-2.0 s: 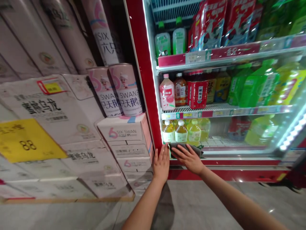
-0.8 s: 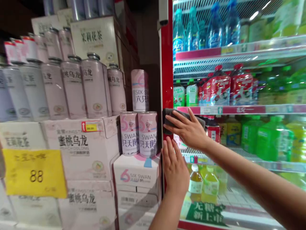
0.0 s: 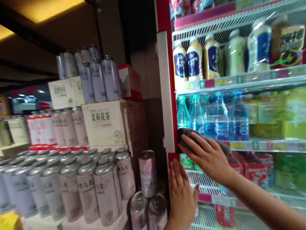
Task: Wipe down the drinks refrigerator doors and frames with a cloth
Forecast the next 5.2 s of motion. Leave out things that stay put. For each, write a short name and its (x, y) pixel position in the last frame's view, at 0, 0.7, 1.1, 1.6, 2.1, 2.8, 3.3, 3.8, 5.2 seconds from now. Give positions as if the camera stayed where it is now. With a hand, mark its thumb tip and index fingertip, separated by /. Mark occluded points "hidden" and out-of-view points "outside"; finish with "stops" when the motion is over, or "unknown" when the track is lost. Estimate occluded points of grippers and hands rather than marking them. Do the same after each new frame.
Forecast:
dark gray cleaning cloth: (201, 141) (164, 30) (163, 14) outside outside (206, 31) outside hidden hidden
left hand: (197, 181)/(181, 164) (164, 102)/(150, 71) (161, 53)/(156, 18) (160, 33)/outside (160, 44)/outside (162, 43)/(157, 59) unknown
right hand: (190, 156)/(178, 148) (164, 43)/(147, 33) (162, 29)/(148, 26) outside (158, 9)/(145, 1) (214, 51)/(197, 23) outside unknown

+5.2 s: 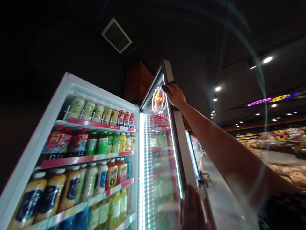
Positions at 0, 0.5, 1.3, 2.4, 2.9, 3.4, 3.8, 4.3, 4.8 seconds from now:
dark gray cleaning cloth: (168, 89) (199, 142) (205, 164) (177, 90) (173, 108) (181, 111) (179, 119) (175, 119) (172, 119)
red-framed glass refrigerator door with lit logo: (164, 166) (181, 185) (175, 172) (161, 151) (166, 147) (165, 143) (165, 144) (167, 149) (168, 150)
left hand: (200, 214)/(197, 195) (215, 212)/(208, 191) (196, 189)/(189, 172) (175, 159)/(173, 148) (183, 154)/(179, 145) (175, 151)/(172, 144) (173, 153)/(170, 146) (167, 154)/(165, 148) (164, 155)/(161, 148)
right hand: (167, 93)/(166, 86) (197, 150)/(192, 136) (202, 173)/(197, 159) (175, 92)/(174, 84) (172, 114)/(169, 110) (180, 117)/(178, 111) (178, 125)/(177, 119) (173, 124)/(172, 119) (170, 123)/(169, 118)

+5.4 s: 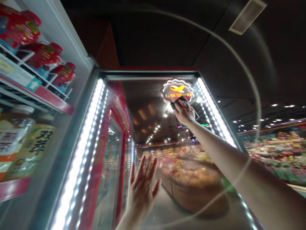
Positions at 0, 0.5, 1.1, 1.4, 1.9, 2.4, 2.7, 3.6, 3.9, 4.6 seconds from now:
dark gray cleaning cloth: (182, 105) (165, 115) (142, 122) (153, 125) (128, 140) (109, 136) (102, 125) (111, 122) (108, 150) (157, 127)
red-framed glass refrigerator door with lit logo: (155, 163) (165, 163) (163, 170) (162, 171) (157, 166) (151, 166) (148, 165) (148, 165) (150, 166) (164, 182)
left hand: (156, 178)/(159, 161) (157, 177)/(160, 160) (136, 188)/(141, 170) (139, 192)/(140, 172) (141, 194)/(139, 172) (140, 197)/(139, 174) (139, 200)/(139, 176) (112, 212)/(110, 200) (111, 215)/(112, 194) (109, 211)/(112, 188)
right hand: (176, 111)/(174, 105) (158, 120)/(156, 113) (138, 127)/(133, 122) (145, 129)/(141, 124) (119, 146)/(112, 144) (97, 139)/(90, 136) (86, 130)/(80, 123) (95, 128)/(94, 122) (91, 157)/(88, 152) (151, 132)/(149, 126)

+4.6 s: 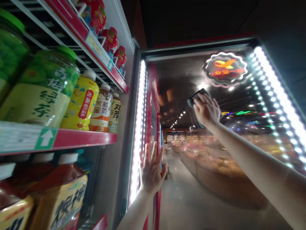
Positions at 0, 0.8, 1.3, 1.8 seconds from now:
dark gray cleaning cloth: (201, 100) (265, 101) (235, 89) (274, 114)
red-framed glass refrigerator door with lit logo: (210, 150) (195, 139) (191, 125) (202, 119)
left hand: (162, 162)/(163, 147) (193, 131)/(194, 116) (212, 129)/(217, 113) (241, 127)/(252, 111)
right hand: (193, 106)/(190, 100) (249, 104)/(249, 95) (230, 97)/(226, 89) (265, 119)/(263, 107)

